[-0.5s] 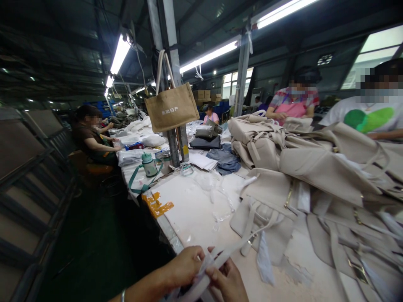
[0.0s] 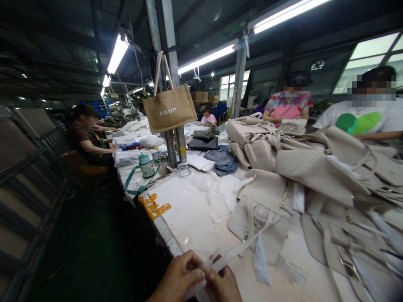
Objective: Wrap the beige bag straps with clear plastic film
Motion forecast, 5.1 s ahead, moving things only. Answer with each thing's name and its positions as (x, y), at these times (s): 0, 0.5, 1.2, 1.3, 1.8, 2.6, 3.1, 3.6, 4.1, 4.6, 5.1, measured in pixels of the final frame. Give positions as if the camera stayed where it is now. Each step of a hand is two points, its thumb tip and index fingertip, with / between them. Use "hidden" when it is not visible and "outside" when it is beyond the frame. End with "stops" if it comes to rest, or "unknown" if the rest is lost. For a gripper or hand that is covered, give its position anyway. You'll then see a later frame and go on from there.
clear plastic film: (203, 275) (202, 263) (209, 251) (213, 245) (233, 230) (246, 214) (247, 212) (250, 208) (248, 211) (242, 216) (245, 216)
left hand: (205, 275)/(202, 273) (199, 262)/(196, 269) unknown
right hand: (206, 267)/(207, 264) (219, 251)/(213, 249) (228, 234)/(225, 233) (226, 233)/(222, 232) (243, 226)/(237, 225) (261, 212)/(251, 199) (251, 211)/(244, 207) (253, 206)/(250, 207) (253, 211)/(249, 211) (255, 208)/(251, 209) (258, 210)/(255, 211)

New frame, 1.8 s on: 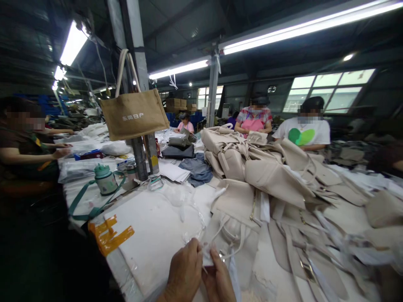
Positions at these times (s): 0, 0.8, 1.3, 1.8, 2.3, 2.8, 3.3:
clear plastic film: (205, 254) (219, 232) (220, 228) (223, 222) (221, 225) (215, 232) (218, 233)
left hand: (195, 252)/(200, 256) (206, 235)/(211, 238) (212, 222)/(215, 224) (219, 216)/(219, 220) (218, 225)/(221, 227) (204, 252)/(208, 244) (201, 248)/(207, 244)
right hand: (214, 248)/(209, 246) (233, 227)/(223, 213) (224, 225)/(217, 222) (226, 219)/(223, 221) (226, 225)/(222, 225) (227, 221)/(224, 223) (230, 225)/(227, 226)

